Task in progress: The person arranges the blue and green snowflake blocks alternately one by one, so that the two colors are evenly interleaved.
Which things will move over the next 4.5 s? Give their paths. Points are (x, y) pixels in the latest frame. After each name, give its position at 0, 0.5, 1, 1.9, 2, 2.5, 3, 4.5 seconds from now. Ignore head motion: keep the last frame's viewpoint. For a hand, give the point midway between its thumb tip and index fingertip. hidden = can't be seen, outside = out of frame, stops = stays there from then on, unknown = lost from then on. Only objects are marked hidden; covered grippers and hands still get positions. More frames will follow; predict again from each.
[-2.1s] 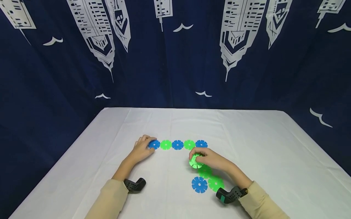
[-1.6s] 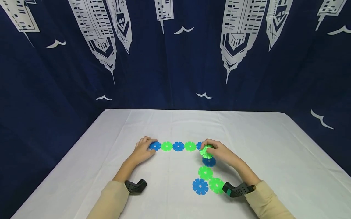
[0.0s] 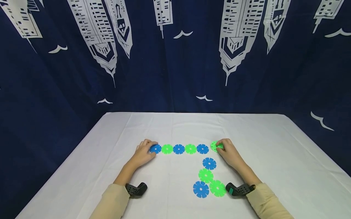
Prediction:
right hand: (221, 146) (220, 148) (221, 149) (219, 149) (219, 150) (219, 150) (219, 148) (215, 165)

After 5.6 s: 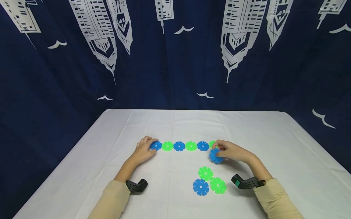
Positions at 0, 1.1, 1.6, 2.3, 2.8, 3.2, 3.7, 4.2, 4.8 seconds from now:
blue snowflake block: (217, 156) (229, 147) stops
right hand: (218, 153) (233, 143) (234, 145) (232, 145) (233, 141) (231, 138) (216, 152) (209, 175) (209, 174)

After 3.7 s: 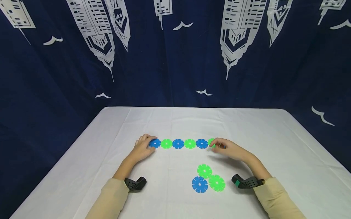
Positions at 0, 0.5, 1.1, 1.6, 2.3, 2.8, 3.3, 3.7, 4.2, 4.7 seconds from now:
green snowflake block: (205, 171) (205, 171) (203, 170) (204, 166) (214, 154) (219, 148) (223, 145) (226, 143) (232, 141) (242, 141)
right hand: (215, 149) (208, 172) (208, 172) (206, 165) (216, 151) (221, 145) (225, 141) (228, 139) (234, 136) (244, 135)

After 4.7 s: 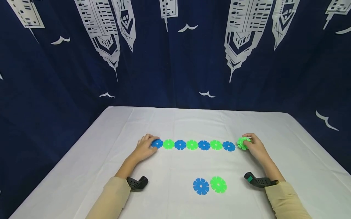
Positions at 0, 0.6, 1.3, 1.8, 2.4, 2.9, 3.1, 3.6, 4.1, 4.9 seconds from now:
right hand: (246, 138) (248, 142) (246, 142) (245, 142) (230, 136) (210, 165) (208, 174) (205, 183) stops

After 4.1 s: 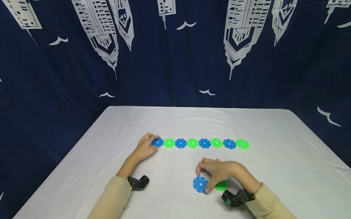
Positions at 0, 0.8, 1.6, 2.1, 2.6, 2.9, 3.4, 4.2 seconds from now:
blue snowflake block: (201, 184) (200, 180) (203, 172) (216, 159) (230, 146) (237, 141) (252, 137) (256, 143)
right hand: (206, 184) (207, 183) (213, 170) (221, 159) (232, 148) (239, 139) (257, 138) (261, 140)

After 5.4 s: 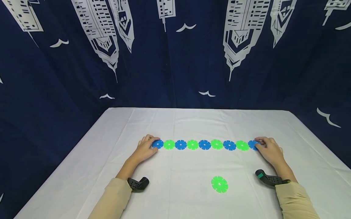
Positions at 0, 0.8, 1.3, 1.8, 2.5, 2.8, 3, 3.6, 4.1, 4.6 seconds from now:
green snowflake block: (219, 184) (219, 184) (219, 184) (216, 182) (212, 176) (212, 171) (213, 164) (222, 154) (240, 142) (255, 136)
right hand: (260, 141) (231, 148) (222, 174) (220, 180) (219, 176) (218, 169) (217, 165) (228, 155) (242, 142) (259, 139)

